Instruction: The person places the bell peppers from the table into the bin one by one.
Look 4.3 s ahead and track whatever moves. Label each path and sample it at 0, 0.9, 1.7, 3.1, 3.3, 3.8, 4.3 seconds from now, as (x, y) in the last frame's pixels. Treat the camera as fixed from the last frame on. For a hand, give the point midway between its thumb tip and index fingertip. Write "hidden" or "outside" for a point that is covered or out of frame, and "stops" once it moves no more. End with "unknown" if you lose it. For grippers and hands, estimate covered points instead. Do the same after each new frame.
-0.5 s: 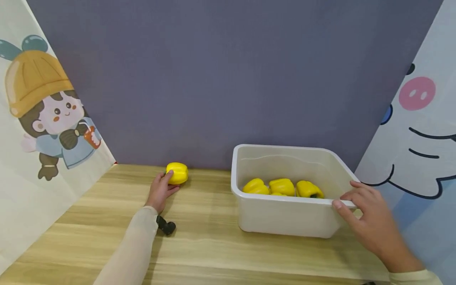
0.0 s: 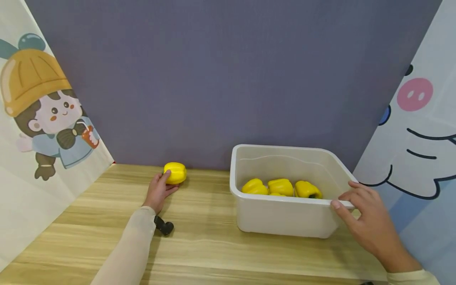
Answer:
yellow bell pepper: (175, 173) (176, 174) (174, 172) (184, 168) (185, 168) (186, 166) (192, 159)
left hand: (168, 171) (169, 172) (167, 169) (176, 164) (177, 164) (178, 162) (186, 155)

